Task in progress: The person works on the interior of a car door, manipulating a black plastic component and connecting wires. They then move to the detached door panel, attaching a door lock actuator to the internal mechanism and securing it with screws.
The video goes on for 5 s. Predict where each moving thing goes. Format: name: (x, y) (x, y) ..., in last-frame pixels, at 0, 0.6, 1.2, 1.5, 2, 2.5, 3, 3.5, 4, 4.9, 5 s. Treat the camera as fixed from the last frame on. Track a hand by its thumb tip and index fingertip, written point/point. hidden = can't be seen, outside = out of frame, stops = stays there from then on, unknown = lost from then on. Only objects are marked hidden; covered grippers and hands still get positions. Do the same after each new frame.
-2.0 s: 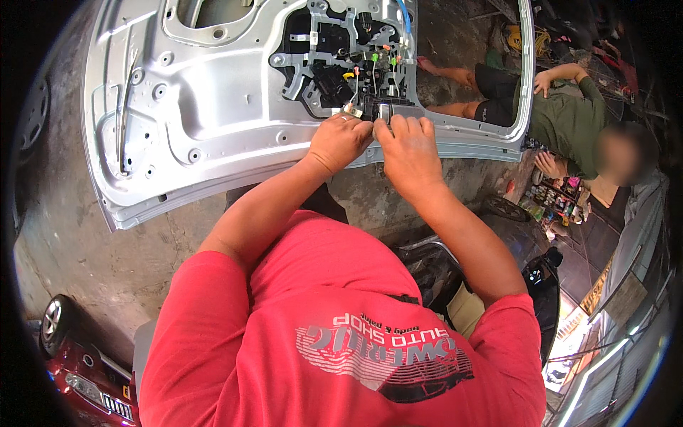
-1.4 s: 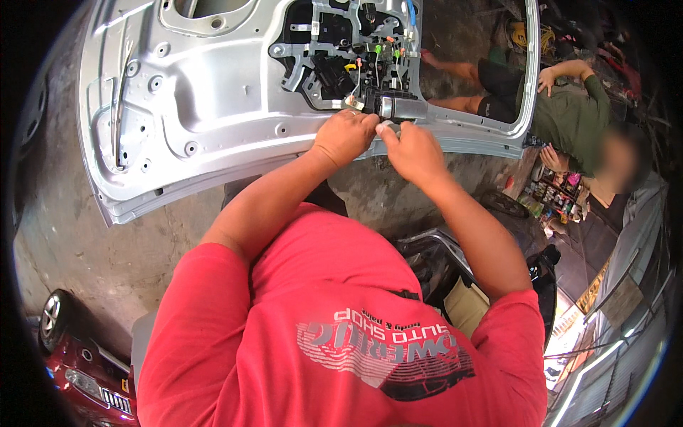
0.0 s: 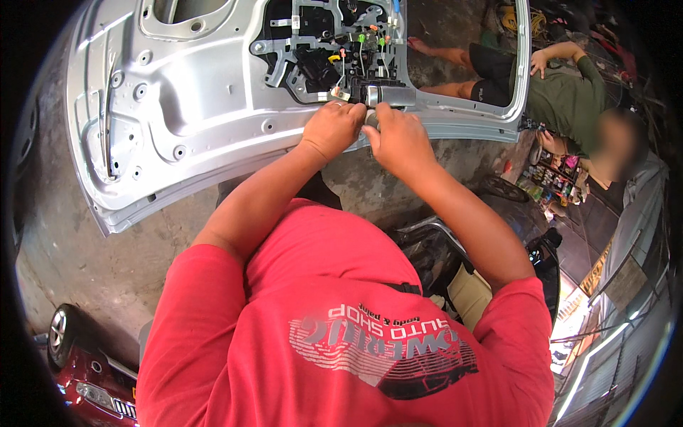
stubby screwdriver with a gray and black handle: (371, 118) (375, 118) (383, 186) (403, 185) (419, 175) (431, 171) (398, 126) (380, 100) stops
left hand: (358, 120)/(356, 116) (358, 120)/(355, 116) (356, 195)/(358, 179) (373, 198)/(376, 186) (389, 195)/(390, 184) (404, 185)/(402, 176) (374, 134)/(369, 128) (361, 107)/(355, 103) stops
right hand: (370, 128)/(382, 114) (368, 129)/(384, 117) (374, 196)/(372, 182) (396, 194)/(391, 184) (416, 184)/(410, 177) (431, 188)/(425, 169) (413, 141)/(410, 125) (395, 116)/(377, 112) (393, 114)/(371, 114) stops

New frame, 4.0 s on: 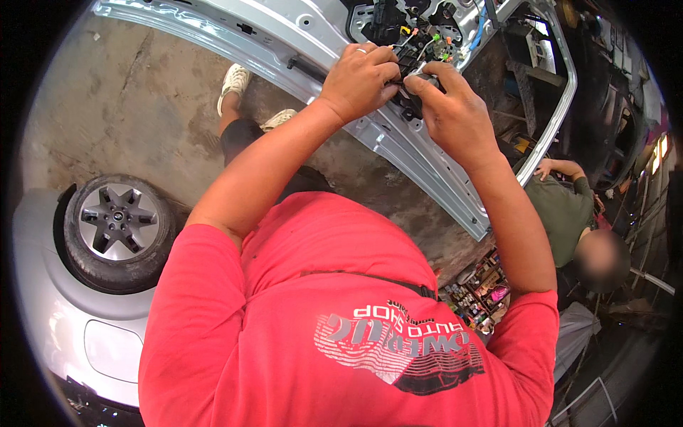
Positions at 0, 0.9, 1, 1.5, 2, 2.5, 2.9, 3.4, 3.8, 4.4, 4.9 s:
right hand: (427, 103)/(412, 82) (432, 104)/(411, 87) (431, 103)/(413, 87) (431, 101)/(417, 88) (431, 101)/(415, 88) (430, 99)/(412, 84) (415, 97)/(423, 78) (426, 101)/(409, 80) (417, 92)/(429, 83) (413, 95)/(428, 88) (414, 100)/(411, 83)

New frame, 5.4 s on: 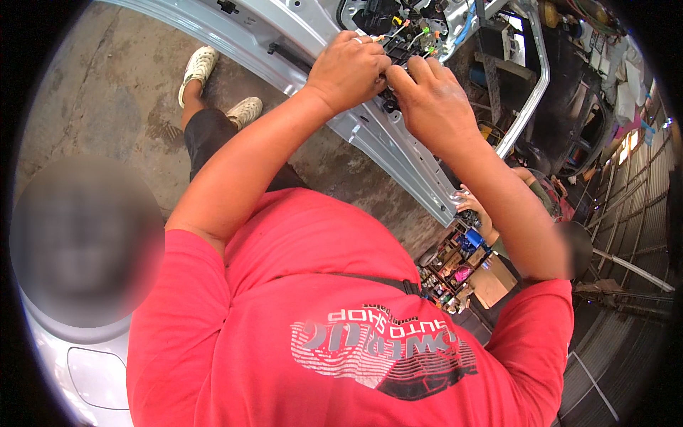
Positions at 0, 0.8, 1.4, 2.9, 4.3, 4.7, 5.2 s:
stubby screwdriver with a gray and black handle: (397, 75) (386, 171) (414, 212) (442, 154) (393, 73) stops
left hand: (382, 79)/(378, 70) (355, 169)/(351, 160) (393, 215)/(398, 203) (400, 33)/(405, 30) (377, 90)/(399, 72) (382, 88)/(402, 73) (380, 93)/(402, 73)
right hand: (391, 91)/(405, 77) (379, 178)/(379, 159) (407, 213)/(402, 210) (447, 141)/(439, 134) (392, 75)/(390, 68) stops

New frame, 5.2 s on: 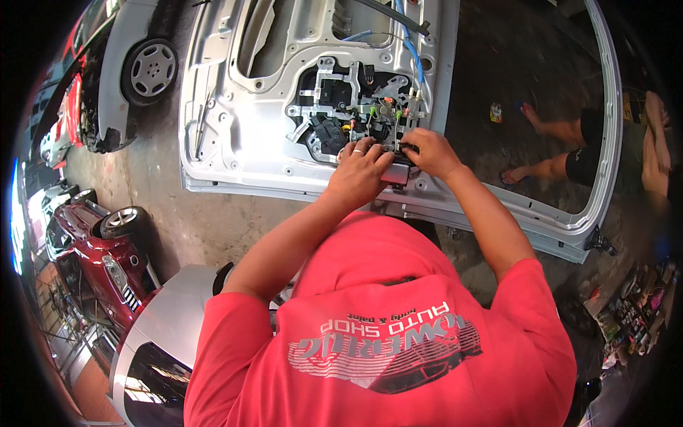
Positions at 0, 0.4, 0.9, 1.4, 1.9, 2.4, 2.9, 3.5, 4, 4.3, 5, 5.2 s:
stubby screwdriver with a gray and black handle: (409, 147) (410, 148) (410, 146) (409, 147) (409, 145) (426, 148) (420, 153) stops
left hand: (384, 181)/(390, 155) (386, 183)/(392, 154) (386, 182)/(390, 155) (387, 183)/(389, 157) (386, 182)/(391, 154) (385, 183)/(392, 153) (349, 175)/(336, 146) (312, 164)/(305, 142) (302, 169)/(296, 150) stops
right hand: (405, 151)/(405, 142) (406, 151)/(407, 142) (407, 152)/(405, 141) (407, 151)/(405, 141) (406, 150)/(404, 140) (429, 158)/(422, 142) (426, 162)/(416, 142) (427, 164)/(419, 142) (423, 161)/(415, 142) (416, 161)/(416, 144) (412, 160)/(430, 154) (413, 153)/(436, 159)

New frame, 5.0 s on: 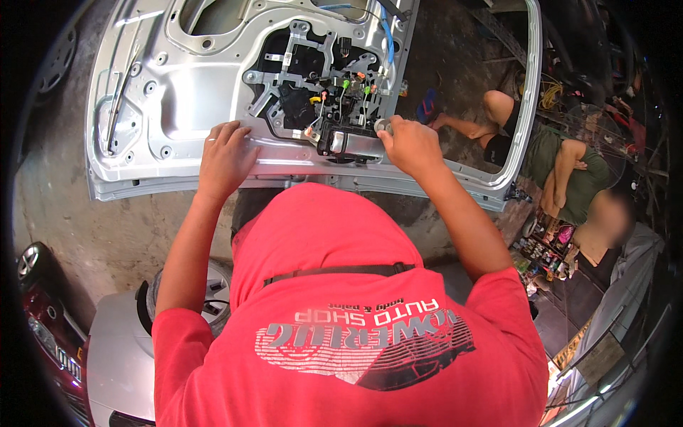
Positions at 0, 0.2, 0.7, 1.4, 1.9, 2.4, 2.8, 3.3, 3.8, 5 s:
stubby screwdriver with a gray and black handle: (383, 127) (385, 126) (383, 125) (386, 125) (387, 127) (388, 127) (385, 127) (403, 126) (399, 183) (358, 359)
left hand: (253, 148)/(246, 129) (252, 149)/(246, 130) (252, 149)/(245, 130) (251, 149)/(245, 131) (251, 149)/(246, 130) (252, 149)/(246, 130) (252, 149)/(246, 130) (249, 150)/(243, 132) (260, 190)/(251, 175) (362, 359)/(359, 355)
right hand: (381, 134)/(395, 129) (382, 127)/(400, 133) (383, 132)/(398, 126) (384, 133)/(399, 129) (389, 140)/(398, 132) (391, 140)/(399, 133) (384, 133)/(389, 119) (399, 127)/(409, 125) (414, 195)/(390, 170) (363, 360)/(357, 358)

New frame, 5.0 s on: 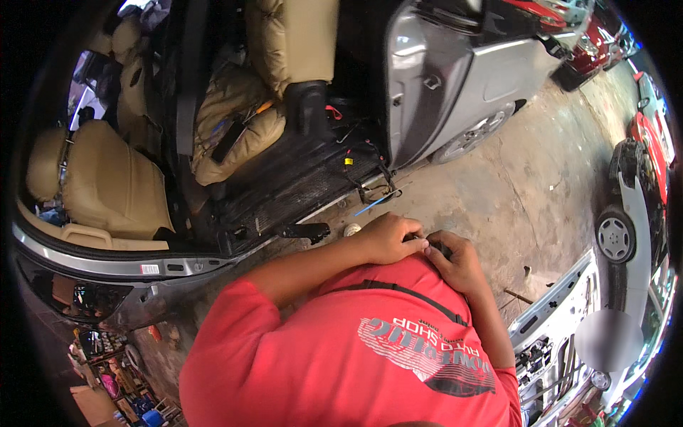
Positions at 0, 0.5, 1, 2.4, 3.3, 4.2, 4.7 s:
stubby screwdriver with a gray and black handle: (431, 244) (363, 197) (367, 176) (272, 301) hidden hidden hidden
left hand: (424, 247)/(418, 241) (341, 198)/(338, 200) (345, 183)/(342, 186) (267, 313)/(272, 312) (261, 318)/(261, 318) (287, 334)/(289, 337) (277, 332)/(280, 335)
right hand: (429, 251)/(430, 242) (362, 203)/(364, 199) (364, 183)/(362, 176) (278, 299)/(281, 299) (253, 194)/(253, 191) (325, 196)/(325, 194) (339, 193)/(337, 192)

